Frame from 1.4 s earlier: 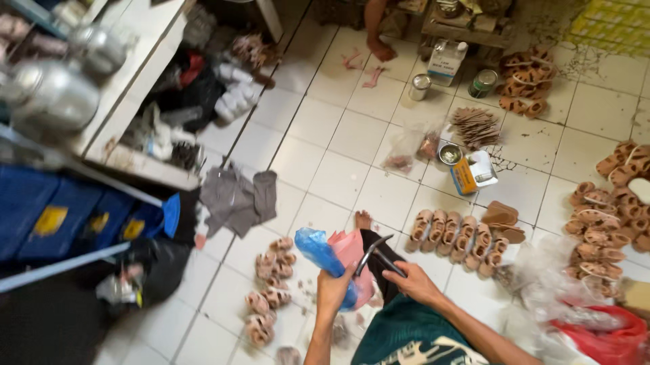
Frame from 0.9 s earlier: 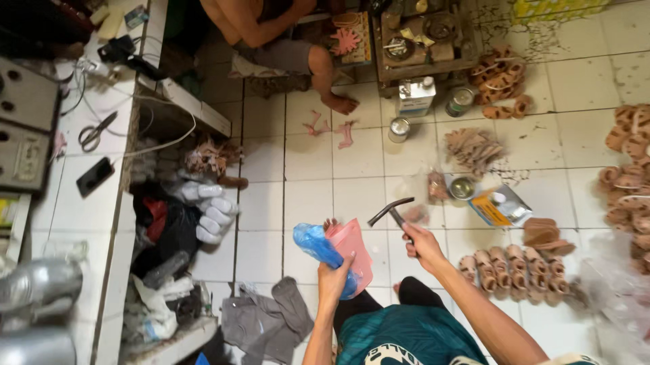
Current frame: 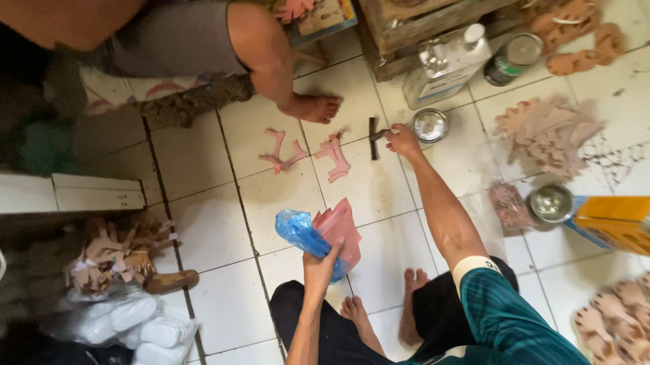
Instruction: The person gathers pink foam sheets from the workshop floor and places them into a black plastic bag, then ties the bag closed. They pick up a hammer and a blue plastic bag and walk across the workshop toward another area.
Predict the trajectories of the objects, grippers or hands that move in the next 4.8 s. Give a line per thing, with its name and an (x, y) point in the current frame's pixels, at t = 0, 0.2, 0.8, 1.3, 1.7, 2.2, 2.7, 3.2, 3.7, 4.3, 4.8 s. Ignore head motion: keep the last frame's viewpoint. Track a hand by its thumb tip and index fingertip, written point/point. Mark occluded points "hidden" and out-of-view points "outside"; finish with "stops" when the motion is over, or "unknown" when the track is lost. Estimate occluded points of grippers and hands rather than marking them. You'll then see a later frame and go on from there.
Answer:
blue plastic bag: (308, 239) (312, 257) outside outside hidden hidden hidden outside hidden hidden hidden
pink foam sheets: (340, 232) (350, 257) outside outside hidden hidden hidden hidden hidden hidden hidden
left hand: (343, 236)/(333, 244) (350, 265)/(336, 266) outside outside unknown
right hand: (378, 124)/(383, 120) (412, 155)/(403, 159) outside unknown

